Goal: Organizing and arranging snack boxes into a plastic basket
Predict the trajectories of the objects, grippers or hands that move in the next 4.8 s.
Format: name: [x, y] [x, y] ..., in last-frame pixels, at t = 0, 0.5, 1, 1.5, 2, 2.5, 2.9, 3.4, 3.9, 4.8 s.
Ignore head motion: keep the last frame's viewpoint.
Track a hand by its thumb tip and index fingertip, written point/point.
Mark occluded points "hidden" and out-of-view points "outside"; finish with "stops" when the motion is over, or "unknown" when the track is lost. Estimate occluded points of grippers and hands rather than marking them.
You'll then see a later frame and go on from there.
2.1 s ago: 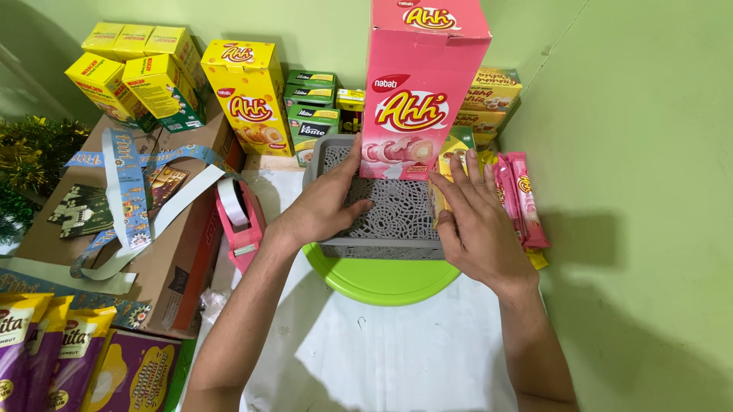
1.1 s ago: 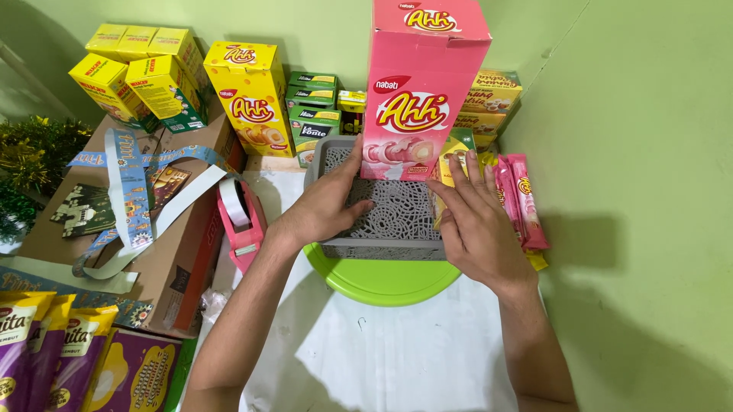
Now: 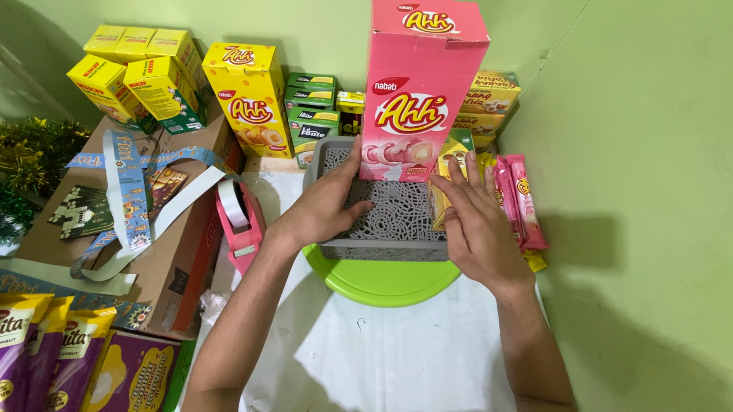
tall pink Ahh snack box: [416, 100] [416, 100] [416, 100] [416, 100] [416, 100] [416, 100] [416, 100] [416, 100] [416, 100] [441, 100]
yellow Gunung Satria tea box: [450, 180] [450, 180] [450, 180] [451, 180] [450, 181] [451, 181] [453, 181] [458, 185] [458, 185] [435, 213]
left hand: [372, 205]/[363, 131] [373, 205]/[363, 130] [372, 207]/[362, 131] [372, 207]/[363, 131] [372, 206]/[362, 131] [373, 207]/[362, 132] [373, 206]/[363, 132] [365, 213]/[346, 140] [333, 214]/[323, 146] [335, 208]/[324, 156]
right hand: [454, 212]/[430, 179] [445, 215]/[429, 181] [455, 211]/[430, 180] [435, 208]/[432, 178] [445, 219]/[428, 185] [444, 217]/[428, 184] [438, 215]/[430, 182] [516, 199]/[504, 157] [523, 205]/[474, 183] [491, 294]/[460, 250]

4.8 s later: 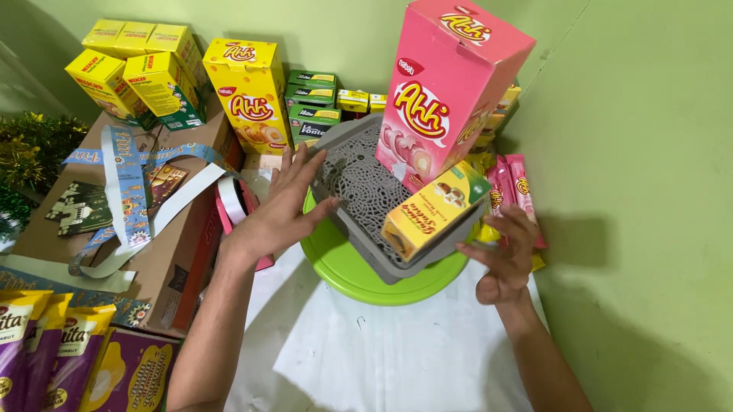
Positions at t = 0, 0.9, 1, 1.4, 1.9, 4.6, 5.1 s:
gray plastic basket: [392, 201] [389, 185] [389, 185] [389, 185] [388, 187] [371, 197] [371, 197]
tall pink Ahh snack box: [442, 97] [458, 105] [458, 105] [459, 106] [459, 106] [449, 124] [449, 124]
yellow Gunung Satria tea box: [435, 211] [407, 215] [407, 215] [406, 215] [406, 216] [362, 211] [362, 211]
left hand: [336, 205]/[324, 153] [366, 253]/[362, 164] [368, 254]/[366, 167] [367, 251]/[375, 183] [370, 256]/[374, 182] [451, 267]/[485, 289] [257, 406]/[303, 390]
right hand: [491, 291]/[460, 248] [456, 236]/[490, 168] [450, 236]/[481, 169] [444, 233]/[463, 180] [444, 233]/[462, 178] outside outside

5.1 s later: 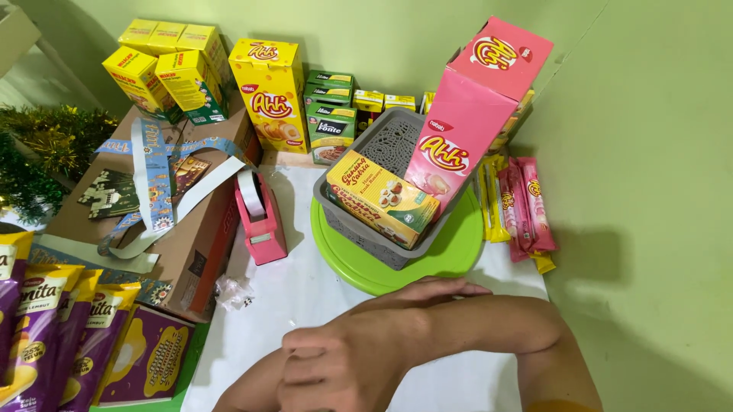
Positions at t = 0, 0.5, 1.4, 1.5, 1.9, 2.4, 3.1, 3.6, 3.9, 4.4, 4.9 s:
tall pink Ahh snack box: [470, 112] [470, 112] [470, 112] [470, 112] [466, 114] [476, 107] [432, 89] stops
yellow Gunung Satria tea box: [381, 198] [381, 198] [381, 198] [381, 198] [378, 193] [401, 204] [469, 171] stops
yellow Gunung Satria tea box: [522, 105] [522, 105] [522, 105] [522, 105] [522, 105] [522, 105] [522, 105] [522, 105] [522, 105] [513, 85] [511, 78]
left hand: [278, 371]/[320, 362] [369, 238]/[411, 263] [260, 190]/[295, 251] [254, 179]/[287, 239] [197, 172]/[231, 216] [225, 168]/[253, 217] [256, 172]/[309, 207] [354, 209]/[341, 166] [279, 187]/[286, 156] [283, 215]/[298, 194] [282, 213]/[302, 195]
right hand: [314, 405]/[313, 389] [332, 378]/[318, 321] [299, 321]/[265, 288] [303, 313]/[268, 280] [341, 288]/[318, 254] [387, 295]/[380, 267] [493, 247]/[499, 207] [513, 179]/[518, 146] [493, 129]/[511, 98] [477, 102]/[491, 69] [480, 96]/[489, 78]

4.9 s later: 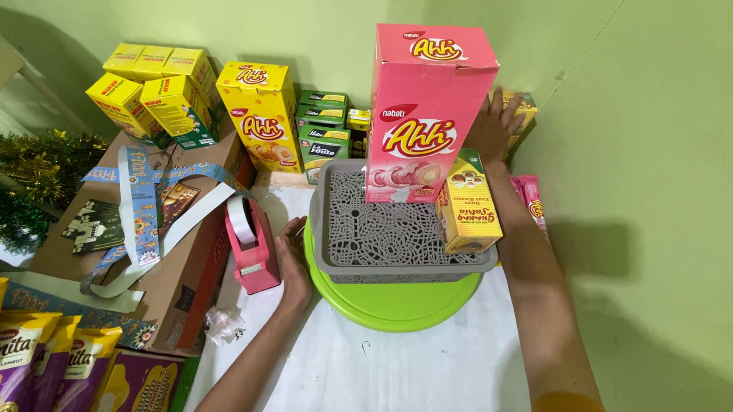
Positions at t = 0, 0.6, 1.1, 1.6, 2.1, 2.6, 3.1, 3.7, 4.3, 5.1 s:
yellow Gunung Satria tea box: [510, 113] [565, 113] [631, 270] [395, 315] [320, 192] [338, 210] [345, 206] [348, 200] stops
left hand: [275, 240]/[297, 219] [282, 242]/[299, 222] [341, 318]/[297, 257] [351, 352]/[313, 306] [314, 241]/[328, 205] [361, 259]/[362, 213] [332, 258]/[307, 176] [338, 254]/[325, 181] stops
right hand: [479, 113]/[488, 94] [630, 116]/[613, 100] [692, 280]/[665, 205] [537, 257]/[527, 216] [600, 217]/[611, 198] [520, 208]/[524, 202] [469, 238]/[495, 180] [458, 256]/[483, 189] stops

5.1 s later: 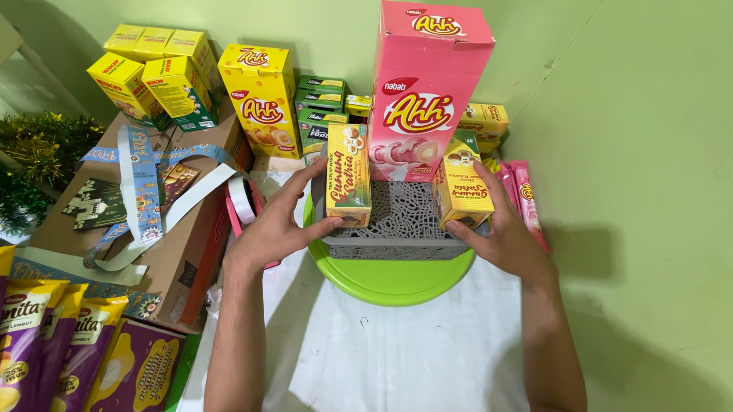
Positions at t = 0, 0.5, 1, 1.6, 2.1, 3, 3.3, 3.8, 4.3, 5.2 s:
gray plastic basket: [399, 208] [399, 208] [399, 208] [398, 205] [393, 210] [399, 201] [401, 196] [393, 193] [390, 195] [400, 202]
tall pink Ahh snack box: [425, 95] [425, 95] [425, 95] [427, 97] [434, 96] [454, 105] [462, 109] [473, 117] [471, 126] [454, 143]
yellow Gunung Satria tea box: [463, 183] [462, 183] [462, 183] [462, 187] [455, 206] [433, 219] [420, 222] [394, 219] [377, 212] [355, 183]
yellow Gunung Satria tea box: [348, 174] [348, 174] [348, 174] [345, 166] [344, 159] [364, 136] [374, 131] [396, 127] [405, 125] [486, 190]
left hand: [340, 225]/[328, 157] [306, 192]/[308, 145] [298, 215]/[294, 200] [305, 225]/[299, 205] [310, 243]/[299, 204] [306, 229]/[297, 204] stops
right hand: [446, 232]/[472, 166] [499, 218]/[511, 163] [482, 242]/[490, 223] [481, 234]/[479, 216] [485, 232]/[479, 214] [484, 234]/[478, 216] [484, 234]/[473, 218] [485, 234]/[477, 218] stops

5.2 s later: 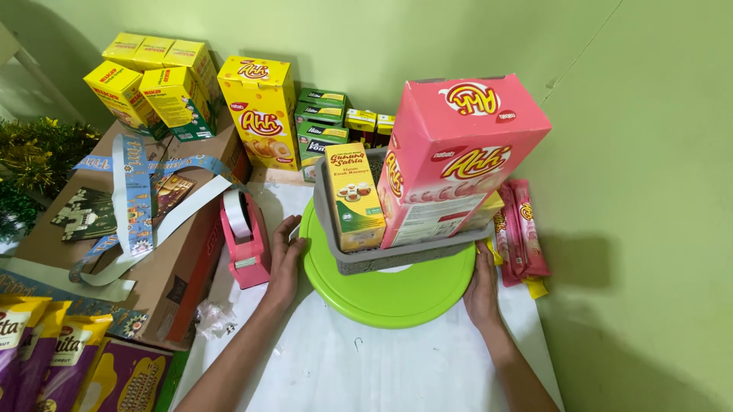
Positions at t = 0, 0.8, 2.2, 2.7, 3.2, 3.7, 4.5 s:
gray plastic basket: [399, 220] [403, 219] [406, 218] [405, 219] [406, 222] [415, 224] [413, 221]
tall pink Ahh snack box: [456, 162] [454, 162] [449, 160] [450, 159] [419, 153] [407, 146] [400, 135]
yellow Gunung Satria tea box: [354, 197] [354, 193] [353, 186] [354, 184] [340, 175] [341, 162] [444, 151]
yellow Gunung Satria tea box: [487, 211] [486, 215] [481, 221] [480, 222] [463, 224] [448, 237] [422, 241]

